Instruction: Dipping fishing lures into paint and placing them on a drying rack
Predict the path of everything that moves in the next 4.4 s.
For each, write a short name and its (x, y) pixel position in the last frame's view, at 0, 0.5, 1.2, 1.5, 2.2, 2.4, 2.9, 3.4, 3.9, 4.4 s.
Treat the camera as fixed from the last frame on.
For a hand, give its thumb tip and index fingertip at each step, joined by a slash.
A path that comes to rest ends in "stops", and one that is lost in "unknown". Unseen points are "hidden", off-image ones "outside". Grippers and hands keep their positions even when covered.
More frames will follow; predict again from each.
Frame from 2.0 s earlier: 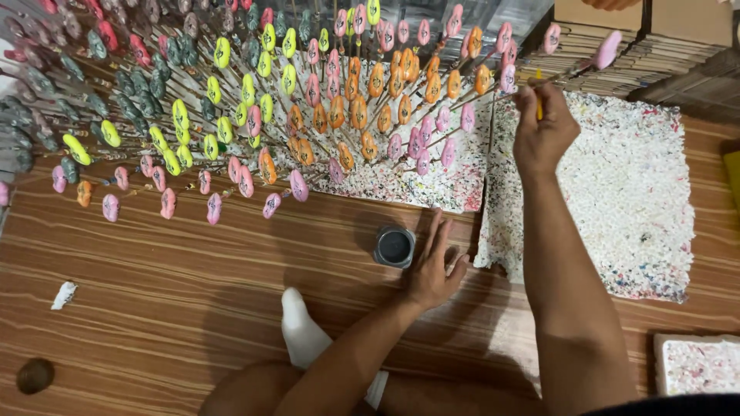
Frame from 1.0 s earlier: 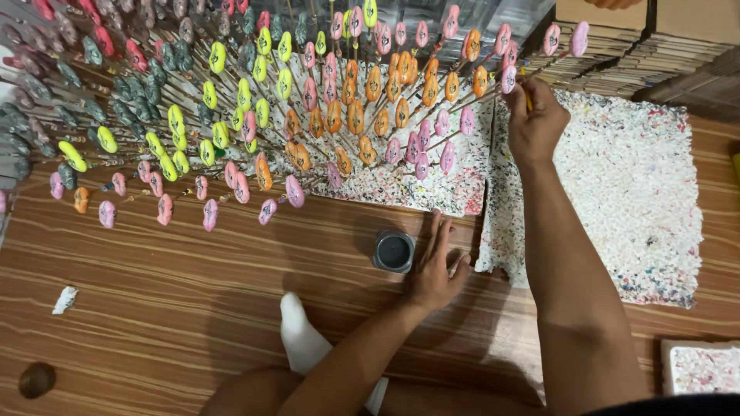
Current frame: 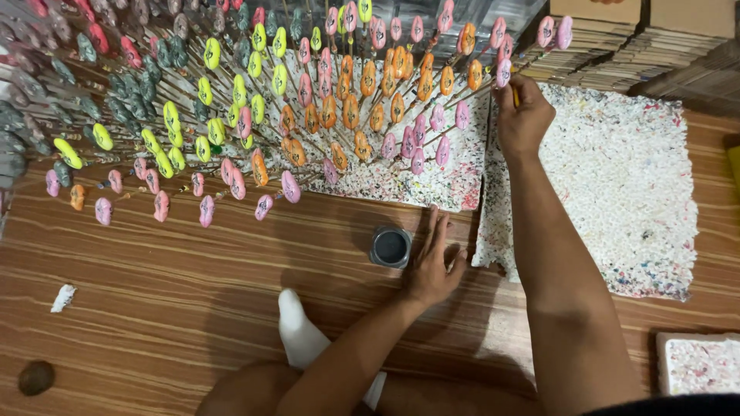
yellow paintbrush: (516, 97) (500, 159) (479, 247) (470, 284) (487, 323) (493, 333) (486, 340) outside outside outside
left hand: (462, 252)/(442, 212) (463, 253)/(450, 217) (460, 259)/(443, 222) (457, 295)/(465, 282) (425, 319)/(428, 314) (413, 307)/(414, 293) (419, 316)/(409, 292) (519, 363)/(525, 348) outside/(642, 408) outside
right hand: (505, 89)/(505, 82) (503, 131)/(492, 136) (486, 237)/(480, 234) (484, 292)/(473, 283) (467, 321)/(460, 316) (474, 328)/(466, 319) (467, 337)/(461, 327) outside outside outside

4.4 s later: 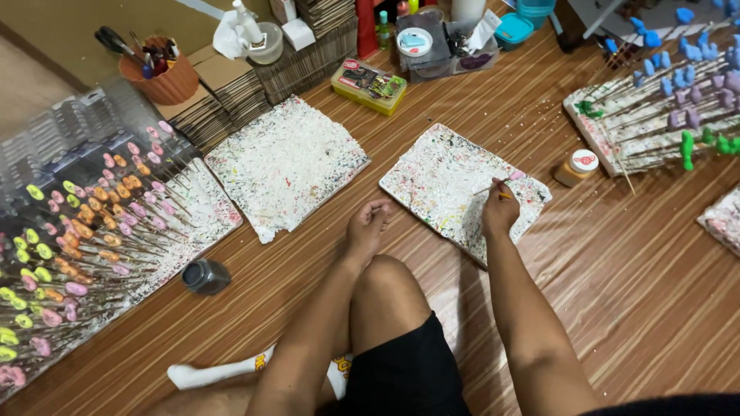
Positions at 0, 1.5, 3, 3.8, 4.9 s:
yellow paintbrush: (505, 195) (182, 261) (186, 265) (184, 268) (145, 274)
pink lure on a stick: (499, 183) (153, 243) (86, 289) (91, 287) (144, 301)
left hand: (385, 209)/(387, 200) (166, 294)/(162, 282) (93, 305)/(107, 290) (97, 303)/(111, 288) (129, 314)/(146, 310)
right hand: (495, 185)/(494, 178) (162, 279)/(168, 276) (183, 269)/(180, 270) (183, 273)/(176, 273) (138, 287)/(138, 286)

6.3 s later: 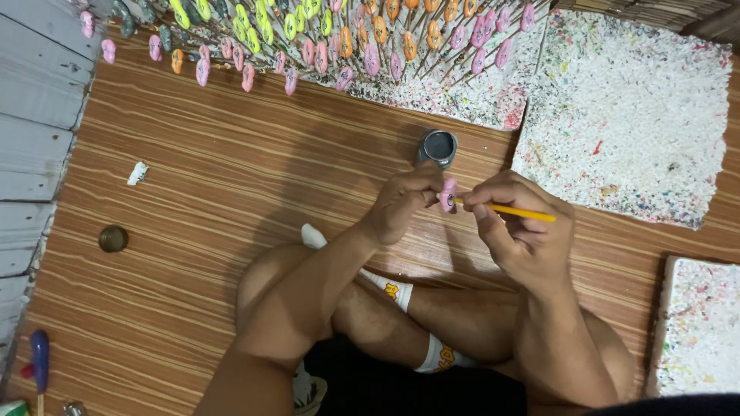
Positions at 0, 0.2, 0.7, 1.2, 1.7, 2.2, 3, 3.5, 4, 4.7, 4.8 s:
yellow paintbrush: (509, 210) (510, 209) (513, 205) (515, 199) (506, 216) (508, 213) (553, 174) (529, 171) (467, 147) (470, 143) (498, 143)
pink lure on a stick: (447, 194) (448, 195) (448, 197) (452, 200) (447, 196) (448, 195) (443, 196) (438, 194) (402, 117) (412, 119) (418, 126)
left hand: (434, 197)/(445, 208) (433, 199)/(447, 208) (432, 197)/(449, 207) (437, 201)/(449, 208) (433, 197)/(447, 206) (433, 198)/(449, 209) (424, 196)/(436, 200) (427, 197)/(439, 208) (397, 147)/(417, 134) (410, 154)/(425, 138) (425, 161)/(436, 146)
right hand: (476, 202)/(469, 201) (478, 202)/(475, 204) (482, 198)/(477, 201) (489, 192)/(482, 193) (474, 208)/(470, 207) (479, 202)/(473, 204) (563, 167)/(557, 164) (536, 166)/(518, 158) (467, 149)/(465, 144) (476, 143)/(470, 140) (506, 137)/(499, 135)

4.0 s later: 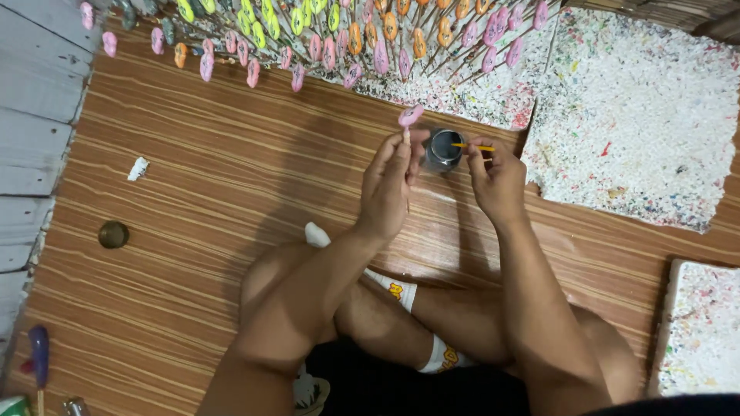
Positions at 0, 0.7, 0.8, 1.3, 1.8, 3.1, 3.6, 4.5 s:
yellow paintbrush: (474, 147) (477, 142) (507, 143) (500, 178) (500, 181) (512, 151) (472, 146) (493, 179)
pink lure on a stick: (410, 117) (421, 118) (427, 126) (446, 156) (450, 155) (424, 132) (424, 119) (437, 154)
left hand: (406, 147)/(426, 134) (418, 153)/(433, 137) (434, 161)/(445, 146) (465, 190)/(472, 172) (467, 193)/(475, 177) (432, 165)/(442, 158) (419, 153)/(435, 135) (454, 180)/(459, 166)
right hand: (474, 148)/(472, 144) (484, 142)/(478, 140) (516, 137)/(508, 135) (479, 175)/(480, 168) (481, 174)/(482, 173) (512, 148)/(502, 142) (471, 149)/(469, 144) (480, 176)/(480, 169)

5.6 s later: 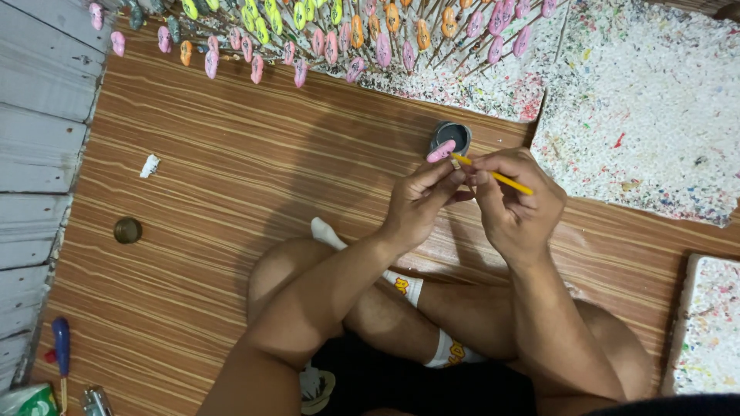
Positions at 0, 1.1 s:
yellow paintbrush: (494, 174) (583, 192)
pink lure on a stick: (441, 151) (449, 170)
left hand: (459, 177)/(464, 159) (434, 186)/(453, 183)
right hand: (481, 169)/(481, 169) (582, 189)/(583, 184)

